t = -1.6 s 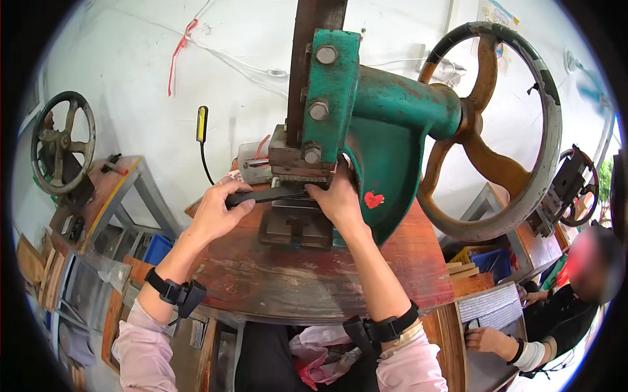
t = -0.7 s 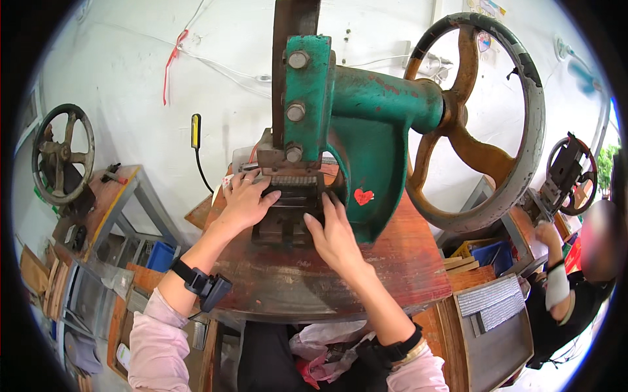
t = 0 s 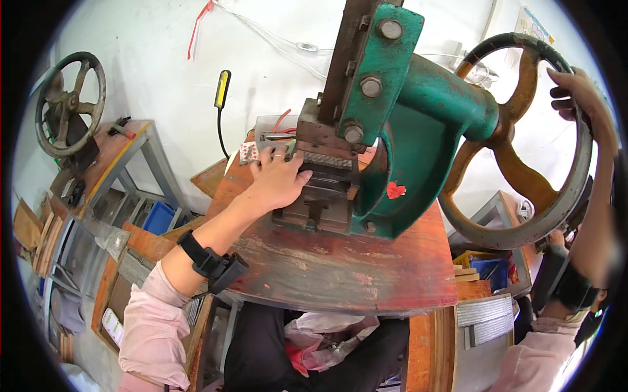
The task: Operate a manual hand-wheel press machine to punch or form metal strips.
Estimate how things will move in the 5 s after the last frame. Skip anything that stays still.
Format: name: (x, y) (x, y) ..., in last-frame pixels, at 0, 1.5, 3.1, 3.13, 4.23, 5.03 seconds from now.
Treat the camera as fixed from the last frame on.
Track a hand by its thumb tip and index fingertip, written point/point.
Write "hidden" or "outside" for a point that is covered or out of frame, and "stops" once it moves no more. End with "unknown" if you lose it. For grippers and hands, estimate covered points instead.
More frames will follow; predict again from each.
flat black metal bar: (312, 172) (307, 166) (273, 265) stops
bunch of silver metal strips: (326, 161) (326, 161) (285, 338) (280, 347) hidden hidden
left hand: (309, 176)/(299, 158) (309, 168)/(280, 150) (265, 306)/(293, 318) (270, 314)/(294, 325) (200, 312)/(186, 301) (204, 316)/(197, 299)
right hand: (548, 63)/(557, 82) (570, 138)/(572, 156) (535, 133)/(561, 122) (502, 164)/(527, 148) (394, 263)/(399, 255) (398, 263)/(403, 255)

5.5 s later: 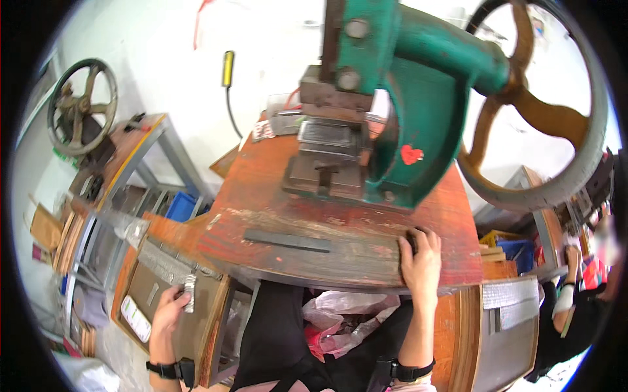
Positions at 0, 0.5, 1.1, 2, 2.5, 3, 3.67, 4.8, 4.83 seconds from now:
flat black metal bar: (287, 240) (287, 240) (287, 240) (287, 241) (319, 145) (324, 138) (326, 142) (314, 139) (316, 139)
bunch of silver metal strips: (187, 292) (369, 259) (369, 247) (333, 130) (337, 125) stops
left hand: (191, 295)/(192, 286) (348, 269)/(354, 244) (344, 259)/(353, 221) (277, 236)/(278, 213) (305, 146)/(295, 128) (318, 141)/(310, 126) (324, 149)/(309, 127) (319, 138)/(289, 123) (322, 137)/(290, 123)
right hand: (406, 240)/(413, 232) (369, 275)/(391, 235) (371, 258)/(384, 224) (344, 155)/(375, 137) (350, 174)/(364, 153) (515, 140)/(525, 110) outside (564, 140)/(567, 148) (573, 126)/(575, 139)

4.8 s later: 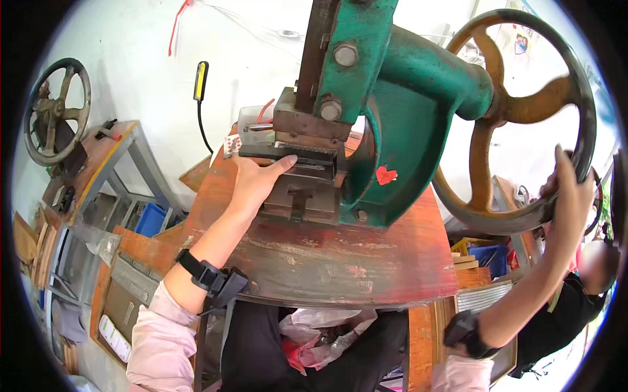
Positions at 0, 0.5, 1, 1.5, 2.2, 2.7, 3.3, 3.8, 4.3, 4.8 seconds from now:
flat black metal bar: (286, 154) (270, 213) (279, 218) stops
bunch of silver metal strips: (308, 148) (308, 148) (323, 153) (287, 240) (293, 331) hidden hidden hidden hidden hidden
bunch of silver metal strips: hidden hidden hidden hidden (161, 295) (160, 294) (174, 304) (182, 323) (320, 292) (329, 277)
left hand: (292, 156)/(259, 139) (254, 224)/(245, 200) (310, 161)/(315, 142) (265, 234)/(273, 219) (297, 331)/(296, 326) (173, 306)/(160, 294) (186, 315)/(171, 301) (189, 325)/(179, 317) (309, 312)/(306, 279) (315, 292)/(315, 253)
right hand: (555, 150)/(555, 161) (547, 42)/(562, 57) (552, 47)/(562, 59) unknown

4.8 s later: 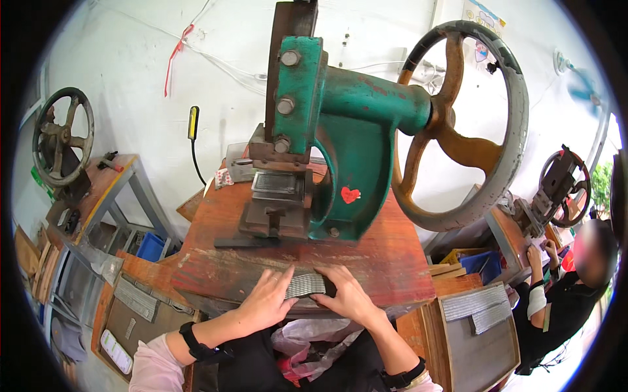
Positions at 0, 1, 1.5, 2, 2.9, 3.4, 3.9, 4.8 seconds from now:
flat black metal bar: (249, 243) (256, 241) (268, 192) (275, 192) (271, 189) (268, 193) (270, 191) (255, 254)
bunch of silver metal strips: (306, 285) (281, 180) stops
left hand: (296, 300)/(294, 266) (243, 234)/(236, 214) (252, 196)/(247, 179) (270, 192)/(256, 175) (268, 191)/(236, 180) (274, 190)/(269, 187) (274, 191)/(264, 184) (267, 225)/(266, 200)
right hand: (316, 297)/(319, 269) (289, 215)/(316, 185) (320, 271)/(331, 254) (318, 272)/(326, 259) (498, 59)/(511, 80) (519, 117)/(521, 141) (495, 152)/(500, 158) (484, 45)/(503, 56)

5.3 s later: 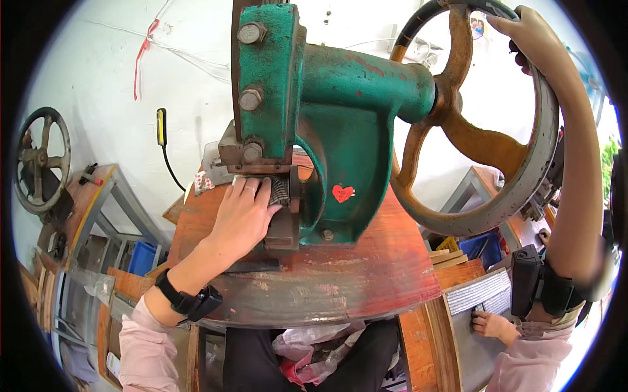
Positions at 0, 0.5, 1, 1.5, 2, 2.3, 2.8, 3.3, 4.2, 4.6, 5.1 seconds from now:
large spoked press hand wheel: (469, 113) (455, 109) stops
bunch of silver metal strips: (273, 190) (288, 293) (284, 304) (288, 300) (296, 338) (315, 356) (297, 368) hidden hidden hidden hidden
bunch of silver metal strips: hidden hidden hidden hidden hidden hidden hidden (144, 327) (181, 345) (176, 349) (288, 293)
left hand: (273, 207)/(268, 183) (292, 312)/(278, 270) (288, 319)/(268, 271) (295, 316)/(280, 274) (277, 319)/(305, 321) (303, 339)/(324, 341) (286, 352)/(297, 357) (156, 338)/(144, 329) (188, 352)/(174, 342) (176, 350)/(171, 345) (281, 312)/(277, 287)
right hand: (488, 16)/(508, 30) (479, 110)/(498, 92) (292, 330)/(281, 305) (353, 266)/(360, 250) (351, 265)/(360, 250) (350, 264)/(362, 251) (346, 267)/(354, 252) (366, 262)/(370, 249) (368, 260)/(372, 248) (365, 262)/(370, 250) (305, 317)/(304, 270)

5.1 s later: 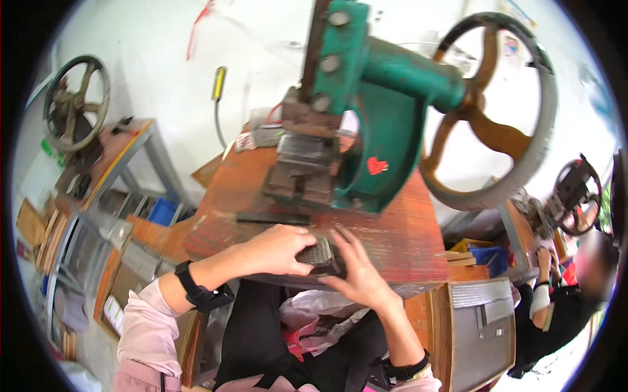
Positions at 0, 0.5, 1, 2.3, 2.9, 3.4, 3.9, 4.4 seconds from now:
large spoked press hand wheel: (487, 110) (487, 110) (487, 110) (487, 110) (493, 113) (495, 112) (491, 113) (500, 117)
flat black metal bar: (273, 219) (273, 219) (273, 219) (305, 156) (295, 154) (295, 155) (295, 155) (289, 210)
bunch of silver metal strips: (315, 253) (322, 253) (313, 145) stops
left hand: (305, 269)/(306, 245) (306, 266)/(314, 233) (299, 144)/(277, 98) (297, 157)/(287, 139) (296, 158)/(256, 139) (301, 154)/(280, 148) (298, 155)/(279, 151) (270, 214)/(263, 192)
right hand: (327, 278)/(335, 232) (328, 266)/(336, 234) (317, 154)/(357, 129) (369, 228)/(374, 210) (526, 44)/(539, 64) (541, 123)/(540, 140) (526, 130)/(531, 141) (518, 35)/(537, 48)

